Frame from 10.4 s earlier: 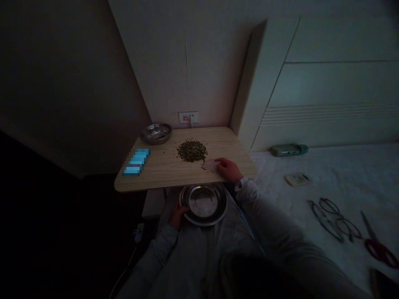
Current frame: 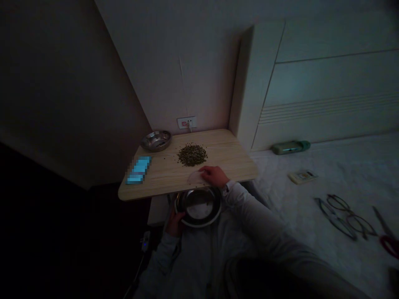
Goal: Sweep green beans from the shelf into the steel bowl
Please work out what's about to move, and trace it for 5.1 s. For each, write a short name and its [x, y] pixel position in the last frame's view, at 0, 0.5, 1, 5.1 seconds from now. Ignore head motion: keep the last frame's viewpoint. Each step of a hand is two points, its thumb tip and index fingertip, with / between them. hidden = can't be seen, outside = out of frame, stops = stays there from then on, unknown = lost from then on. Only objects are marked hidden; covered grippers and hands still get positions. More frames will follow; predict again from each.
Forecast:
clear plastic scraper: [196, 177] [194, 181] [201, 169] [210, 161]
right hand: [202, 175]/[199, 172] [201, 178]/[198, 175] [205, 170]/[201, 168] [217, 162]/[212, 159]

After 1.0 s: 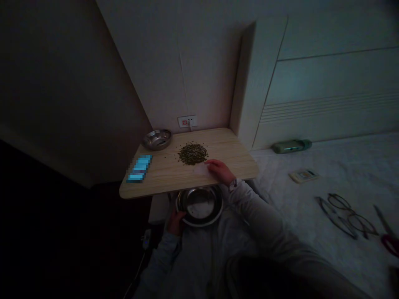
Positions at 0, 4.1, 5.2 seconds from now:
clear plastic scraper: [201, 168] [211, 160] [210, 161]
right hand: [206, 169]/[202, 167] [217, 161]/[212, 157] [216, 161]/[212, 158]

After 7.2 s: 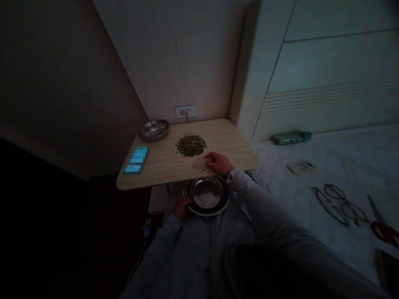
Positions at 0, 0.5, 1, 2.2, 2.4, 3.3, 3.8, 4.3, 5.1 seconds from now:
clear plastic scraper: [200, 164] [199, 166] [199, 167] [199, 170] [199, 170] [208, 147] [210, 147] [211, 146] [207, 149]
right hand: [208, 163]/[205, 159] [207, 166]/[204, 162] [207, 167]/[204, 163] [206, 169]/[202, 165] [207, 169]/[202, 165] [212, 149]/[210, 146] [213, 149]/[212, 146] [215, 149]/[213, 145] [211, 150]/[207, 146]

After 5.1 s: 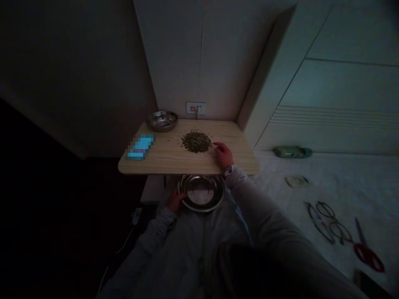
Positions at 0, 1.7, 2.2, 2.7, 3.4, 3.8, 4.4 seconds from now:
clear plastic scraper: [212, 148] [204, 145] [203, 146] [201, 147] [203, 146] [201, 149] [200, 154]
right hand: [216, 149]/[213, 145] [210, 148]/[206, 143] [209, 149]/[205, 144] [208, 150]/[203, 146] [209, 149]/[204, 144] [208, 150]/[203, 146] [209, 151]/[204, 148]

